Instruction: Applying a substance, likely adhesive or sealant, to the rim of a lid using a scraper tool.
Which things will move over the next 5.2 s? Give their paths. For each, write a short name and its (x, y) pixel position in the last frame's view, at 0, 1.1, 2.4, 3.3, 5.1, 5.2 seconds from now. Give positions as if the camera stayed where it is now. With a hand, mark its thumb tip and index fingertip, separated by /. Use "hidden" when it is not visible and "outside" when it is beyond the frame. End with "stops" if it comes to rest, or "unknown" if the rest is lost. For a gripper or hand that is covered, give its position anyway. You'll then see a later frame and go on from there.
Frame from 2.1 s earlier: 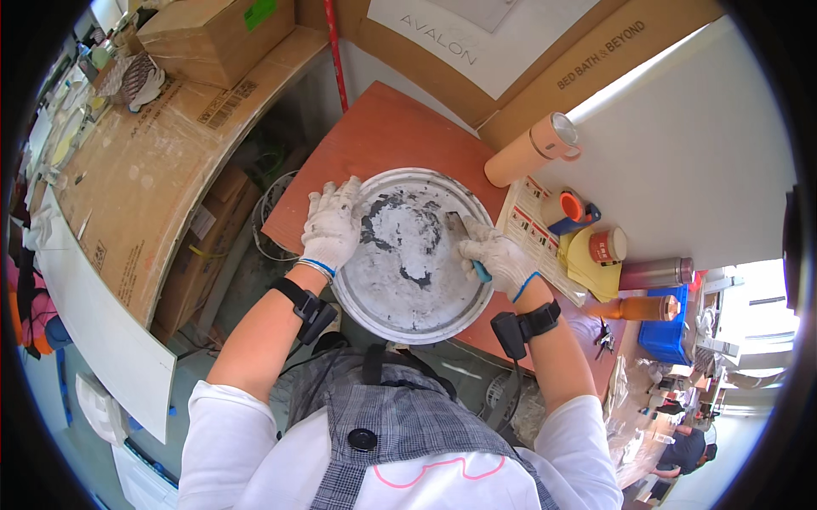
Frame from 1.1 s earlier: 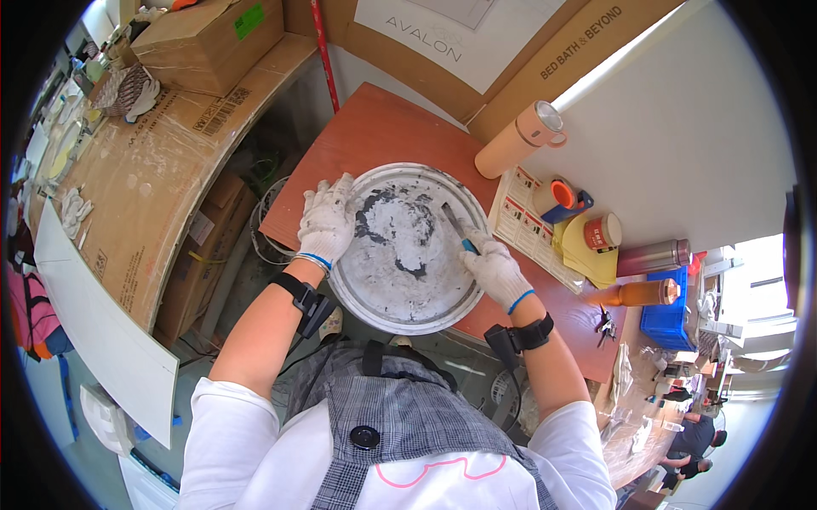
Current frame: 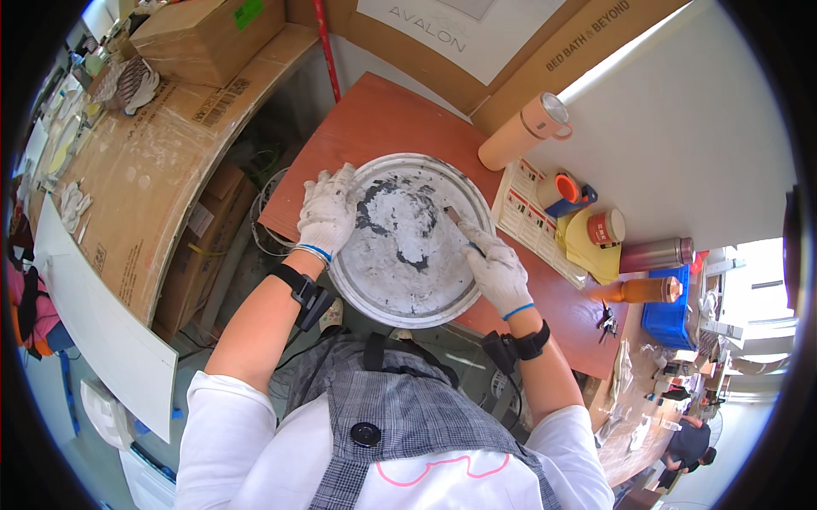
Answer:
metal scraper with teal handle: (465, 233) (452, 216) (459, 209) (439, 205) (421, 216) (407, 200)
right hand: (469, 249)/(467, 223) (448, 209)/(447, 202) (460, 220)/(452, 200) (438, 207)/(432, 194) (424, 219)/(410, 198) (410, 209)/(396, 189)

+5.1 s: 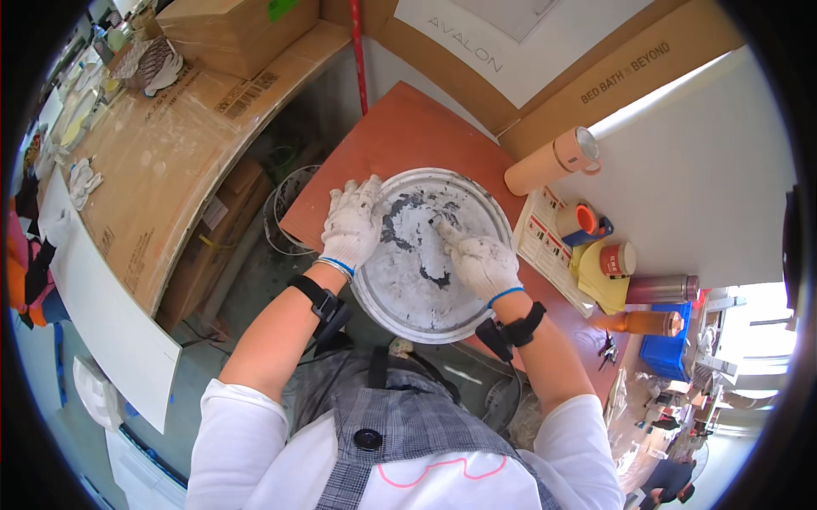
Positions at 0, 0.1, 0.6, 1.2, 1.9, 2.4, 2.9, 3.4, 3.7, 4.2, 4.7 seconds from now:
metal scraper with teal handle: (451, 237) (439, 221) (457, 231) (455, 225) (436, 222) (429, 210) (434, 223) (419, 209) (415, 213) (419, 229) (421, 221)
right hand: (454, 241)/(441, 218) (442, 230)/(429, 207) (461, 236)/(447, 213) (457, 230)/(446, 211) (438, 223)/(426, 206) (430, 216)/(429, 203) (435, 222)/(424, 202) (427, 221)/(412, 201) (424, 227)/(409, 205) (423, 233)/(413, 215) (428, 230)/(417, 210)

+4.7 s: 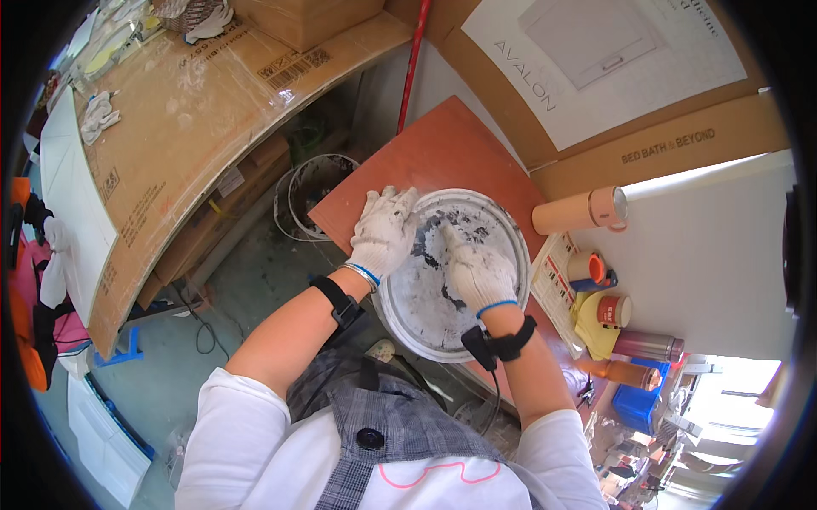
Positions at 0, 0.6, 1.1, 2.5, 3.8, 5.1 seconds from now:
metal scraper with teal handle: (456, 244) (460, 236) (465, 247) (465, 241) (440, 250) (441, 263)
right hand: (462, 254)/(452, 231) (462, 249)/(451, 226) (459, 240)/(465, 236) (465, 253)/(462, 236) (455, 270)/(434, 241) (455, 279)/(436, 245)

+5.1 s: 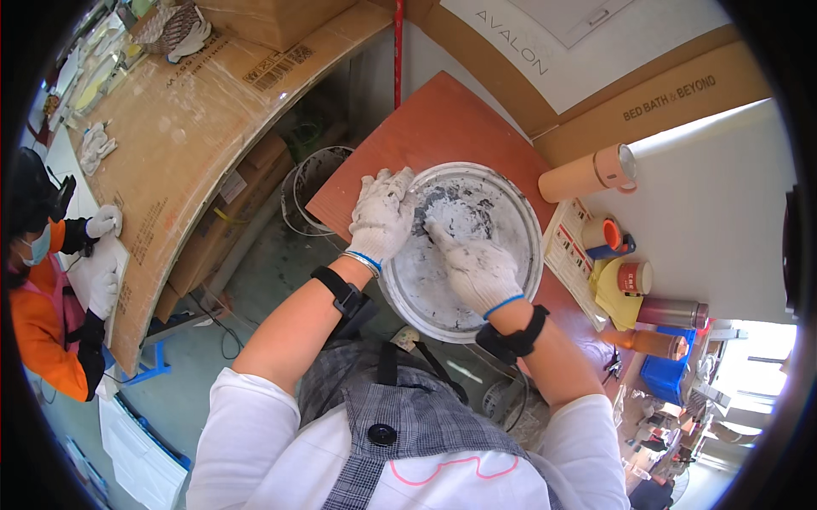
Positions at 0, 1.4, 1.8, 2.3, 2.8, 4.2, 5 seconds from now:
round paint-stained metal lid: (458, 251) (464, 250) (465, 250) (464, 249) (468, 254) (298, 328) (322, 152)
metal scraper with teal handle: (443, 242) (475, 281) (483, 290) (492, 274) (506, 285) (522, 331) (481, 301)
left hand: (410, 198)/(404, 174) (411, 193)/(404, 171) (412, 193)/(404, 171) (411, 193)/(404, 170) (413, 196)/(406, 173) (245, 398)/(248, 363) (323, 186)/(309, 182)
right hand: (459, 257)/(436, 225) (485, 296)/(469, 267) (494, 303)/(475, 271) (496, 299)/(486, 263) (516, 300)/(525, 268) (517, 345)/(519, 316) (475, 313)/(475, 290)

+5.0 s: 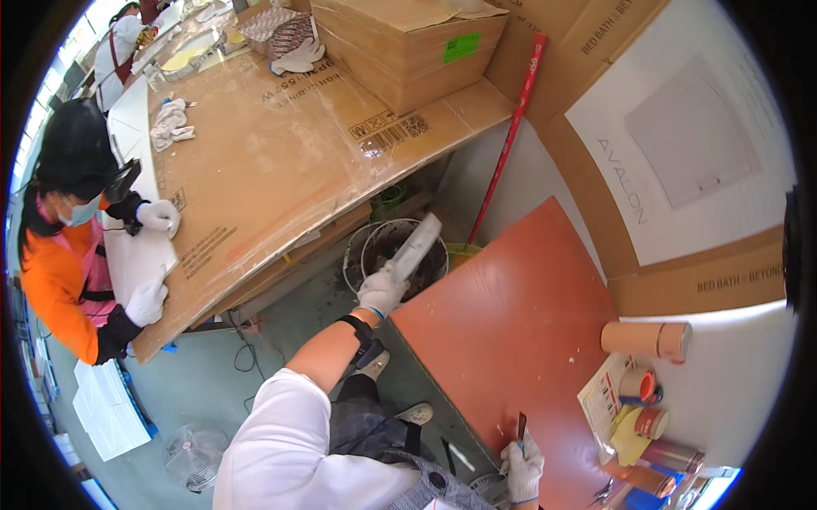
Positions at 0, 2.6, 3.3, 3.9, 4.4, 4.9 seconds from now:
round paint-stained metal lid: (415, 249) outside outside (457, 473) (514, 428) (513, 419)
metal scraper with teal handle: (521, 437) hidden hidden hidden (538, 474) (545, 411)
left hand: (408, 284)/(394, 273) outside outside/(332, 497) (392, 462)/(397, 455) (481, 398)/(477, 357) (497, 371)/(503, 336)
right hand: (513, 447)/(519, 426) (527, 476)/(519, 475) outside/(547, 494) (538, 506)/(556, 483) (530, 491)/(541, 467) (546, 425)/(546, 400)

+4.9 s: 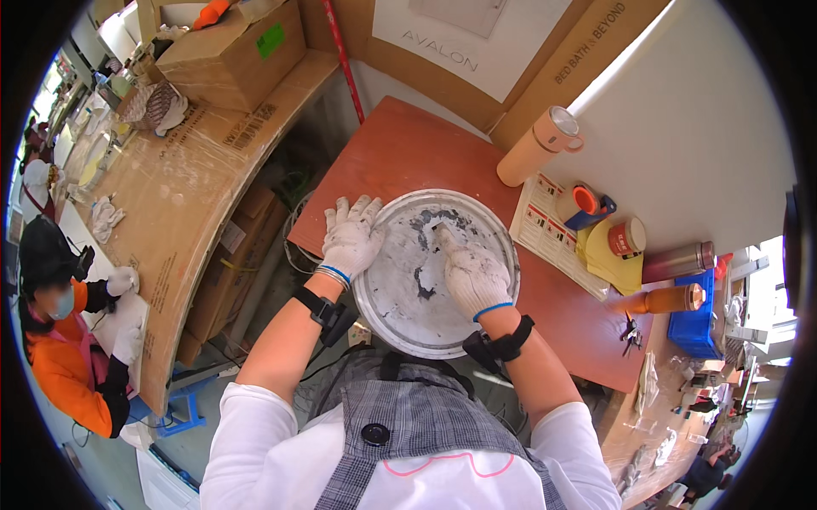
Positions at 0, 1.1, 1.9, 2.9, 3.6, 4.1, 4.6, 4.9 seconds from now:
metal scraper with teal handle: (448, 244) (440, 231) (435, 219) (436, 231) (441, 225) (444, 231) (444, 230) (439, 226)
right hand: (455, 255)/(445, 234) (435, 227)/(437, 223) (434, 219)/(440, 224) (431, 225)/(437, 234) (440, 221)/(444, 225) (443, 226)/(445, 216) (441, 226)/(442, 223) (438, 223)/(441, 222)

